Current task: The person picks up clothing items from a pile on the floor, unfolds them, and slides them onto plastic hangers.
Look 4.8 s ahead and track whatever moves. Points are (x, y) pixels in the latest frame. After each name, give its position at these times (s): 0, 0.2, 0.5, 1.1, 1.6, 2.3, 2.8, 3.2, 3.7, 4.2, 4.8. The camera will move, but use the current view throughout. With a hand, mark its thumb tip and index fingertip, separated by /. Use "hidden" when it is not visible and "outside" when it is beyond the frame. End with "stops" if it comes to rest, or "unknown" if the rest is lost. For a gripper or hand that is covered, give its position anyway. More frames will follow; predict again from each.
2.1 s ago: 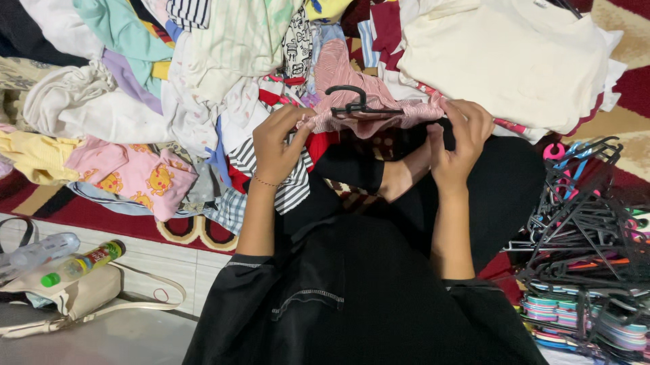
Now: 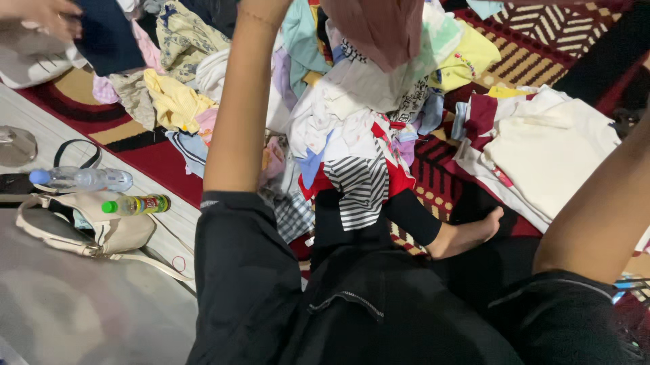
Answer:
pink ribbed top on black hanger: (374, 28) (407, 76) (370, 145) (388, 153) (378, 195) (341, 155) (344, 128) (348, 131) (394, 170) (562, 206) (586, 175)
left hand: (366, 38)/(360, 27) (332, 102)/(333, 93) (310, 197)/(310, 197) (297, 182)/(288, 193) (374, 133)/(364, 120) (303, 175)/(334, 192) (289, 159)/(285, 148) (310, 177)/(290, 166) (292, 184)/(291, 159) (510, 112)/(517, 112) (505, 148)/(502, 135)

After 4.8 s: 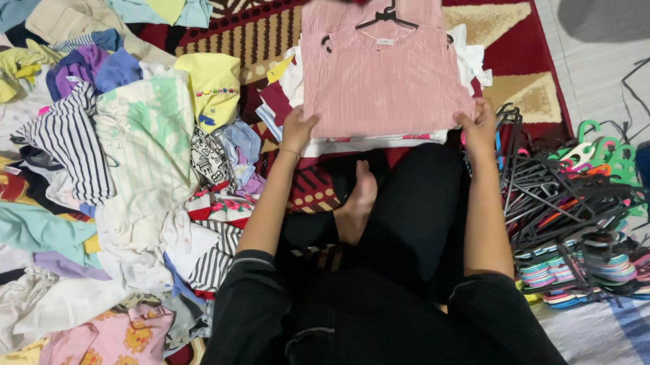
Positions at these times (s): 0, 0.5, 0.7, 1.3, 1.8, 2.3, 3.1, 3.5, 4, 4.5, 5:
pink ribbed top on black hanger: (386, 83) (382, 94) (380, 93) (376, 96) (378, 98) (374, 97) (378, 93) stops
left hand: (319, 114)/(310, 105) (296, 133)/(291, 130) (283, 150)/(265, 140) (284, 151)/(266, 141) (284, 151)/(266, 141) (284, 151)/(267, 141) (283, 153)/(265, 143) (284, 154)/(266, 144) (287, 156)/(268, 144) (310, 189)/(297, 164) (252, 212)/(221, 196)
right hand: (459, 111)/(471, 99) (454, 128)/(468, 117) (444, 85)/(448, 80) (410, 50)/(410, 46) (408, 34)/(405, 19) (405, 27)/outside (333, 79)/(341, 41) (329, 83)/(336, 46) (354, 196)/(348, 181) (352, 186)/(345, 174) (363, 183)/(354, 173)

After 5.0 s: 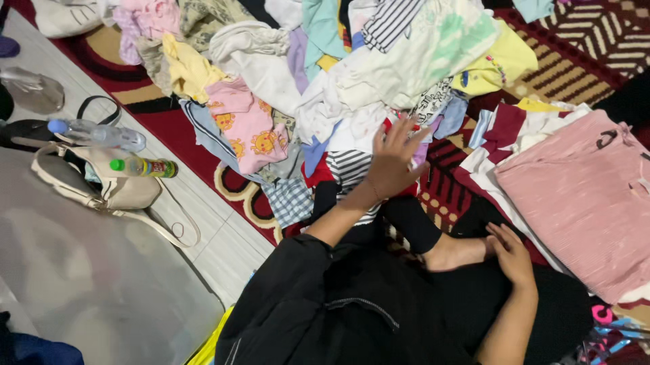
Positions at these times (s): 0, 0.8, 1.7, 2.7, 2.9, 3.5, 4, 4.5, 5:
black-and-white striped shirt: (391, 20) (392, 12) (344, 123) (367, 155) (361, 161) (378, 176) (392, 179) (386, 215) (465, 198)
left hand: (428, 163)/(431, 129) (367, 55)/(367, 72) (313, 99)/(314, 92) (320, 158)/(337, 138) (325, 166)/(328, 153) (314, 147)/(312, 144) (420, 133)/(432, 128) (427, 179)/(436, 160) (505, 228)/(492, 201)
right hand: (489, 238)/(489, 224) (493, 234)/(490, 223) (491, 236)/(487, 226) (386, 183)/(388, 160) (380, 176)/(382, 167) (450, 169)/(462, 161) (406, 209)/(398, 210) (427, 194)/(433, 199) (496, 206)/(495, 207)

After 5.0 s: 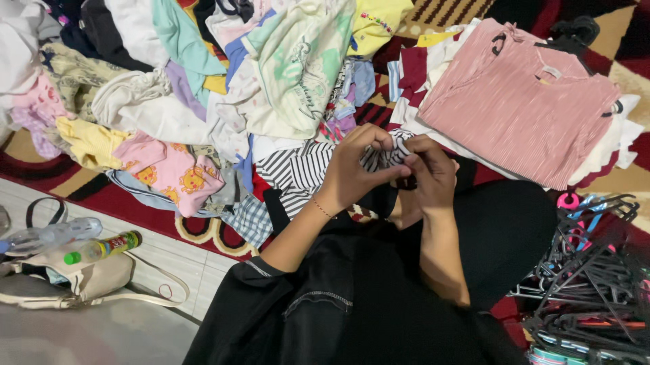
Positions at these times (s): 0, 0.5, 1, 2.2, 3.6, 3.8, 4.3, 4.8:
black-and-white striped shirt: (388, 154) (393, 171) (385, 168) (387, 164) (395, 173) (380, 167) (373, 158) (374, 185)
left hand: (412, 171)/(393, 151) (388, 153)/(380, 153) (388, 155)/(385, 153) (369, 139)/(372, 141) (391, 160)/(390, 158) (361, 137)/(368, 135) (366, 154)/(367, 149) (377, 173)/(377, 169)
right hand: (409, 151)/(410, 153) (393, 156)/(395, 158) (389, 150)/(388, 155) (390, 164)/(402, 170) (402, 170)/(403, 173) (400, 186)/(404, 186) (380, 229)/(372, 212) (411, 184)/(422, 170)

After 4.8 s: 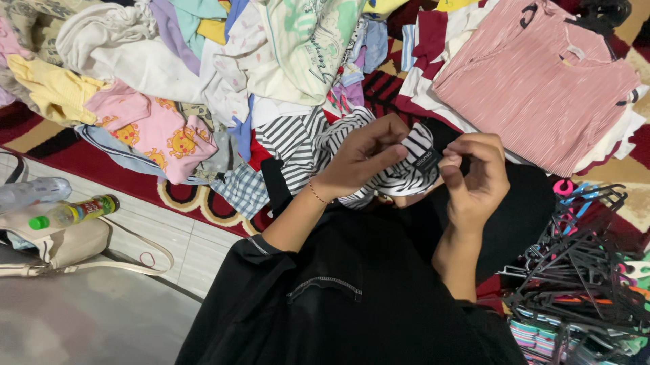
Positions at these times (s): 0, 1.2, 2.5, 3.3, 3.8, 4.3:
black-and-white striped shirt: (398, 162) (403, 157) (413, 151) (442, 140) (444, 126) (440, 90)
left hand: (406, 149)/(406, 145) (414, 139)/(416, 127) (373, 115)/(357, 119) (401, 105)/(398, 82) (398, 72)/(385, 74) unknown
right hand: (439, 164)/(449, 150) (443, 153)/(446, 170) (467, 173)/(477, 159) (518, 158)/(524, 154) (525, 155)/(525, 138) (537, 102)/(533, 91)

